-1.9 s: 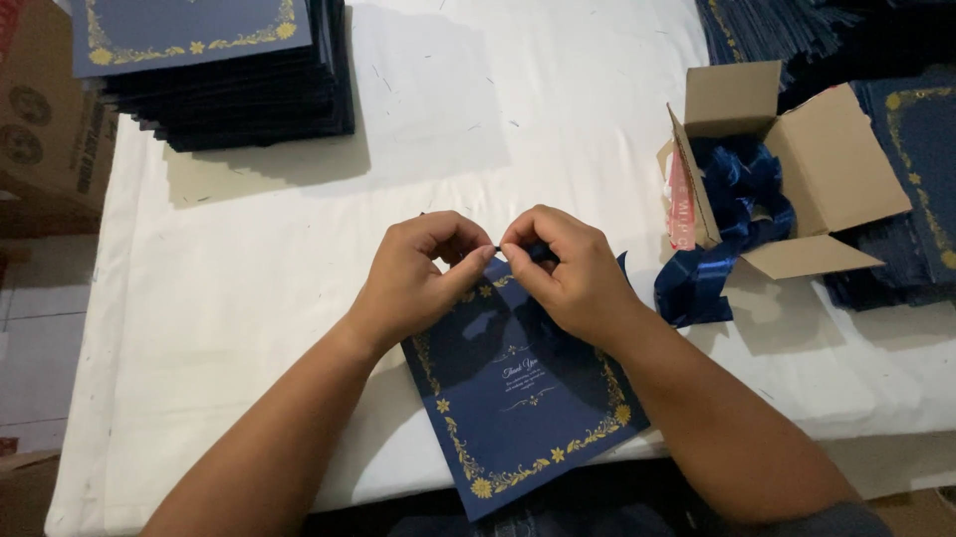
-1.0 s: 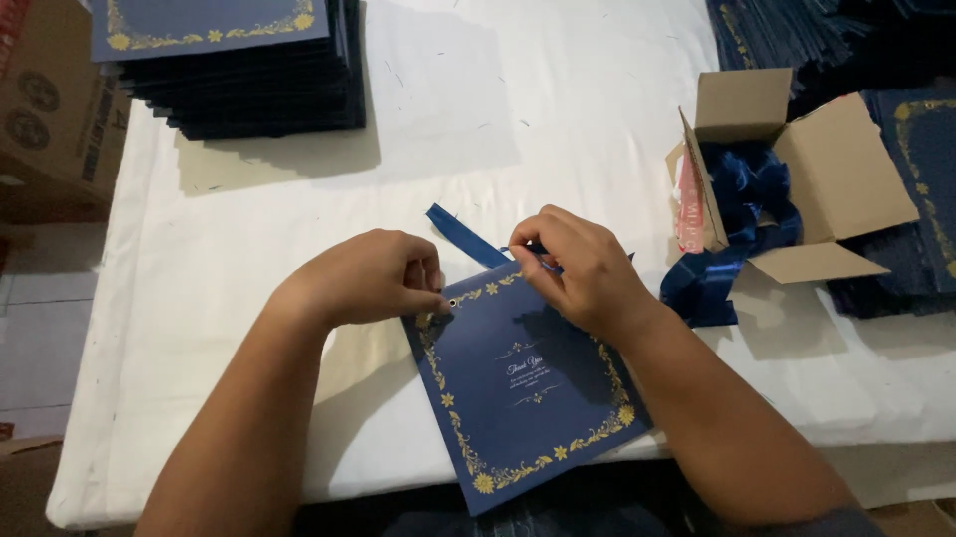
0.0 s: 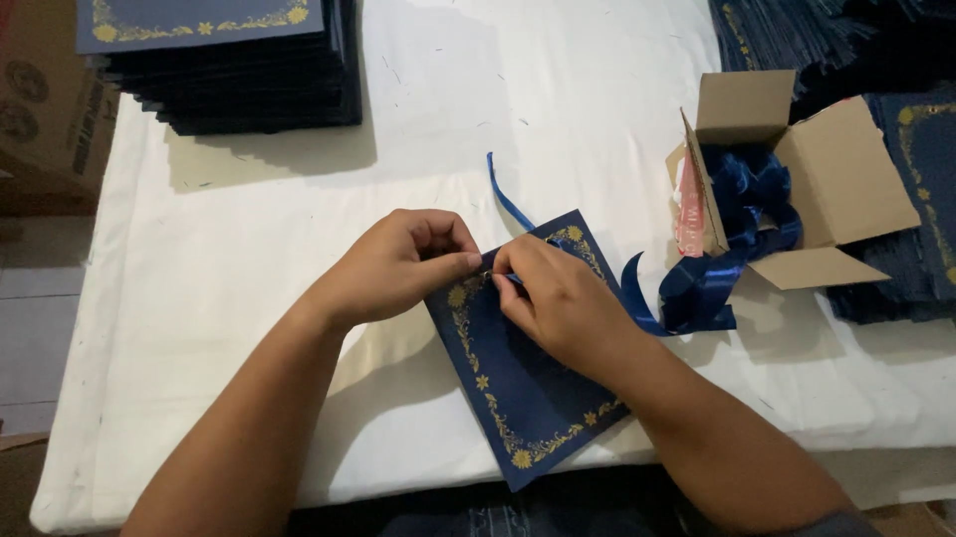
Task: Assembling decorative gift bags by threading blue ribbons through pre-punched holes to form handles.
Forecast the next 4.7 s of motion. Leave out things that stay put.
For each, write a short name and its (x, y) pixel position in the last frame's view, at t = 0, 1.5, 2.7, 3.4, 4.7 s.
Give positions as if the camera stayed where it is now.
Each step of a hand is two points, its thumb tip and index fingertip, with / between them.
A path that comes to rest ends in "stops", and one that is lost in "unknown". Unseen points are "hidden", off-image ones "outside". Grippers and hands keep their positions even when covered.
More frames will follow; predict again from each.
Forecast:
navy gift bag with gold floral border: (541, 351) (545, 359) (542, 411) (500, 395) (503, 388)
blue satin ribbon: (521, 225) (502, 275) (510, 321) (495, 306) (488, 302)
left hand: (477, 262)/(481, 271) (465, 264)/(473, 246) (461, 287)/(418, 310) (455, 224)/(433, 243) (451, 215)/(431, 216)
right hand: (497, 272)/(501, 282) (465, 316)/(483, 268) (534, 280)/(553, 280) (557, 195)/(575, 233) (547, 210)/(549, 211)

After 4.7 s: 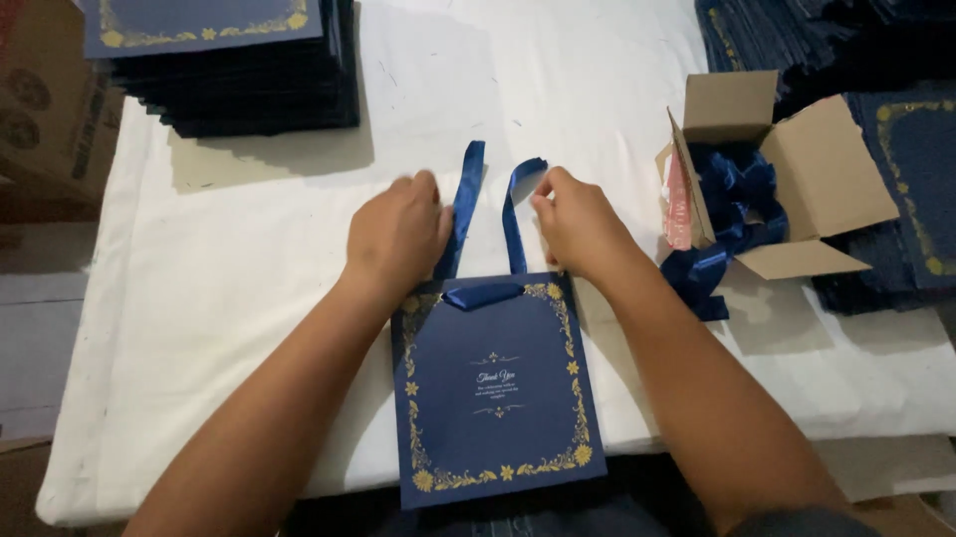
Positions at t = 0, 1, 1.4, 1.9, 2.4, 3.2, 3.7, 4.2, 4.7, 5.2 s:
blue satin ribbon: (482, 294) (493, 249) stops
left hand: (445, 209)/(426, 210) (473, 168)/(485, 156) (491, 168)/(491, 163) (473, 159)/(487, 164) (471, 157)/(482, 156) (483, 179)/(489, 164) (479, 173)/(491, 157) (482, 170)/(504, 154) (483, 178)/(501, 155) (475, 147)/(491, 147)
right hand: (540, 203)/(541, 204) (496, 169)/(495, 172) (494, 167)/(497, 175) (483, 175)/(477, 169) (493, 173)/(485, 171) (483, 178)/(482, 186) (484, 177)/(485, 188) (488, 169)/(487, 180) (489, 170)/(486, 181) (478, 189)/(476, 189)

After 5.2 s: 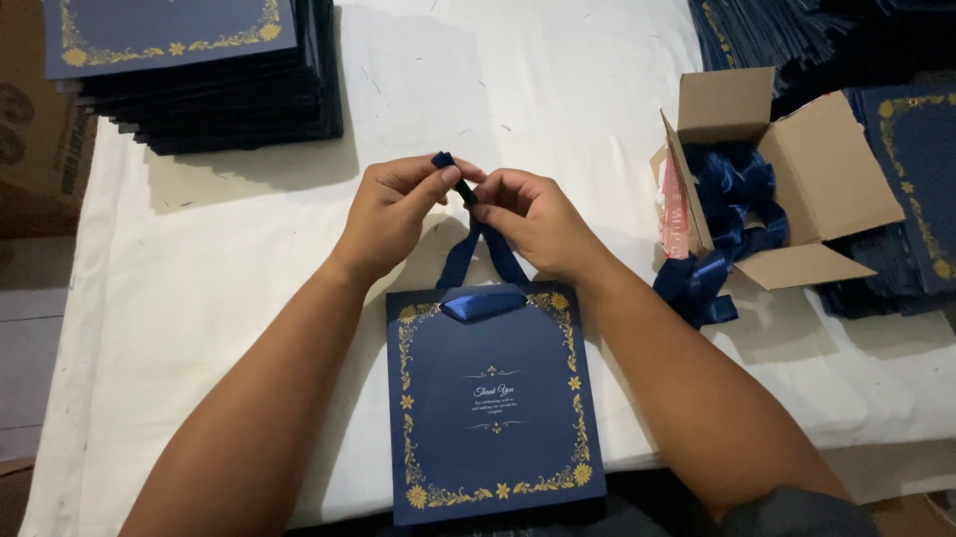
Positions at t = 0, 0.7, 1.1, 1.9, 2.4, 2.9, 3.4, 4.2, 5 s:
navy gift bag with gold floral border: (493, 397) (493, 397) (493, 397) (487, 389) (488, 357) (491, 303) (493, 306) (490, 328) (492, 328)
blue satin ribbon: (482, 265) (471, 260) (473, 260) (468, 257) (464, 234) (467, 193) (474, 203) (461, 219) (472, 214)
left hand: (462, 169)/(479, 168) (444, 147)/(463, 146) (462, 159)/(476, 157) (443, 150)/(460, 151) (411, 136)/(435, 135) (435, 137)/(455, 137) (460, 203)/(416, 121) (433, 240)/(424, 108) (462, 212)/(476, 115)
right hand: (467, 208)/(465, 209) (468, 215)/(470, 175) (464, 218)/(469, 176) (467, 216)/(472, 214) (466, 212)/(456, 221) (480, 200)/(486, 213) (469, 204)/(460, 166) (465, 224)/(469, 235) (488, 198)/(466, 209)

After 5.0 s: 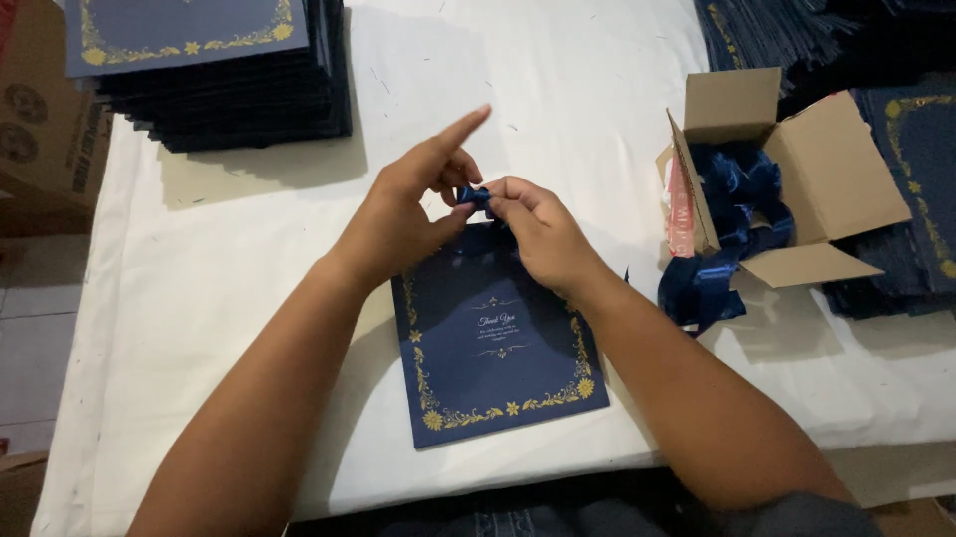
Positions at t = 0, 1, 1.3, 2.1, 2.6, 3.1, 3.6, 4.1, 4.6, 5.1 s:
navy gift bag with gold floral border: (497, 325) (500, 320) (502, 319) (502, 319) (507, 315) (506, 318) (506, 318) (515, 322) stops
left hand: (468, 210)/(483, 113) (475, 191)/(461, 96) (486, 201)/(468, 102) (473, 208)/(468, 94) (487, 190)/(490, 179) (467, 173)/(476, 176) (467, 167)/(471, 173) (477, 176)/(479, 179) (471, 172)/(478, 175) (471, 167)/(477, 154)
right hand: (494, 197)/(472, 207) (484, 195)/(492, 212) (495, 188)/(518, 191) (487, 199)/(485, 198) (505, 185)/(501, 185) (490, 193)/(496, 181) (491, 189)/(489, 187) (494, 195)/(485, 199) (497, 192)/(478, 205) (501, 186)/(484, 199)

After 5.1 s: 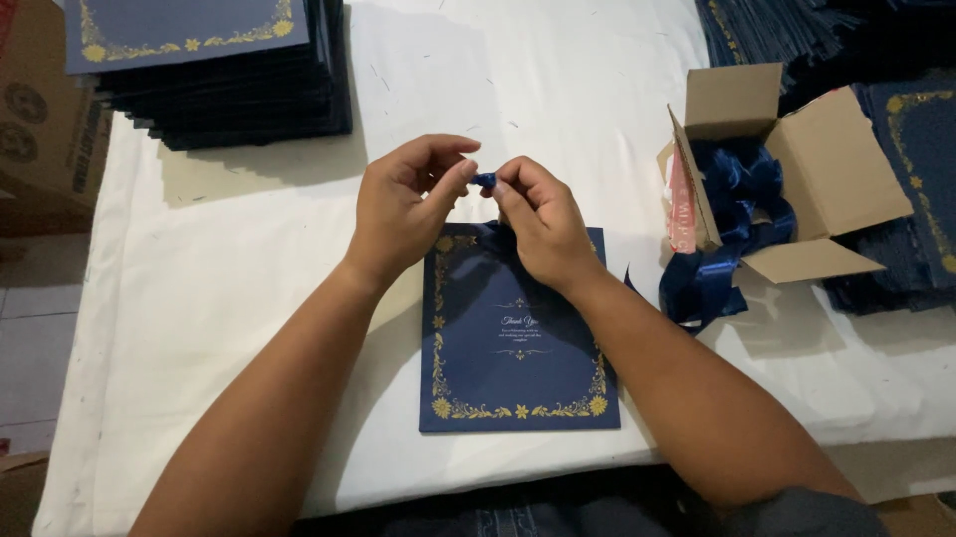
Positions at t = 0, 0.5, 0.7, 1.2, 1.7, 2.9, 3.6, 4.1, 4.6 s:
blue satin ribbon: (491, 206) (491, 207) (491, 206) (513, 187) (507, 211) (517, 202) (504, 203) (506, 206) (502, 218)
left hand: (472, 163)/(478, 150) (469, 177)/(474, 174) (467, 171)/(472, 169) (509, 197)/(516, 205) (498, 202)/(505, 214) (500, 208)/(509, 220) (499, 202)/(508, 221) (503, 207)/(510, 224) (501, 212)/(489, 186)
right hand: (502, 183)/(485, 196) (498, 191)/(485, 208) (497, 192)/(487, 212) (507, 177)/(507, 174) (514, 186)/(518, 182) (500, 205)/(517, 164) (528, 171)/(522, 181) (530, 167)/(527, 167) (522, 164)/(527, 161)

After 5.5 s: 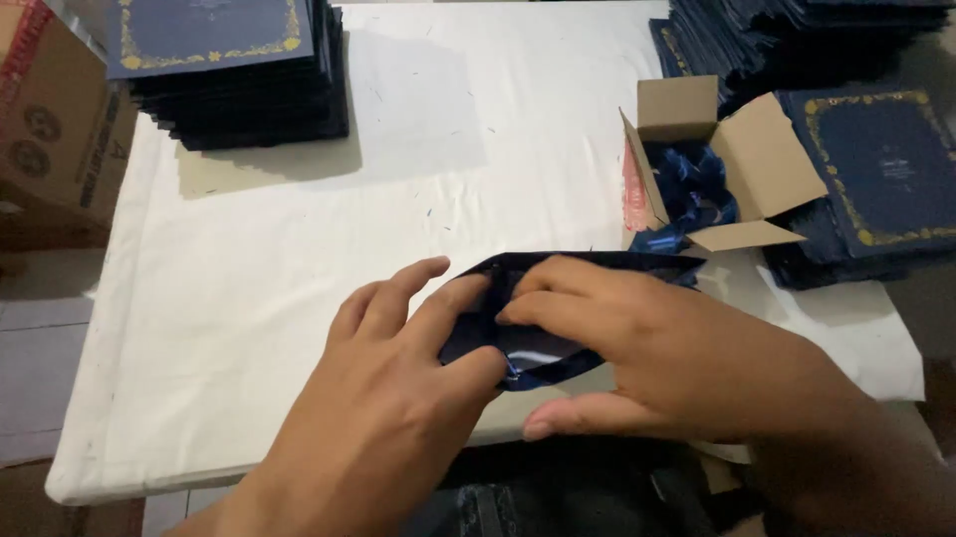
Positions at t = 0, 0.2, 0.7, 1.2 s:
navy gift bag with gold floral border: (545, 316) (553, 309) (537, 274) (492, 212)
blue satin ribbon: (517, 374) (543, 376) (547, 311) (466, 136)
left hand: (473, 376)/(473, 379) (480, 387)/(491, 377) (501, 324)/(513, 259) (400, 185)/(411, 169)
right hand: (530, 436)/(499, 325) (529, 440)/(561, 345) (581, 319)/(600, 276) (620, 327)/(624, 341)

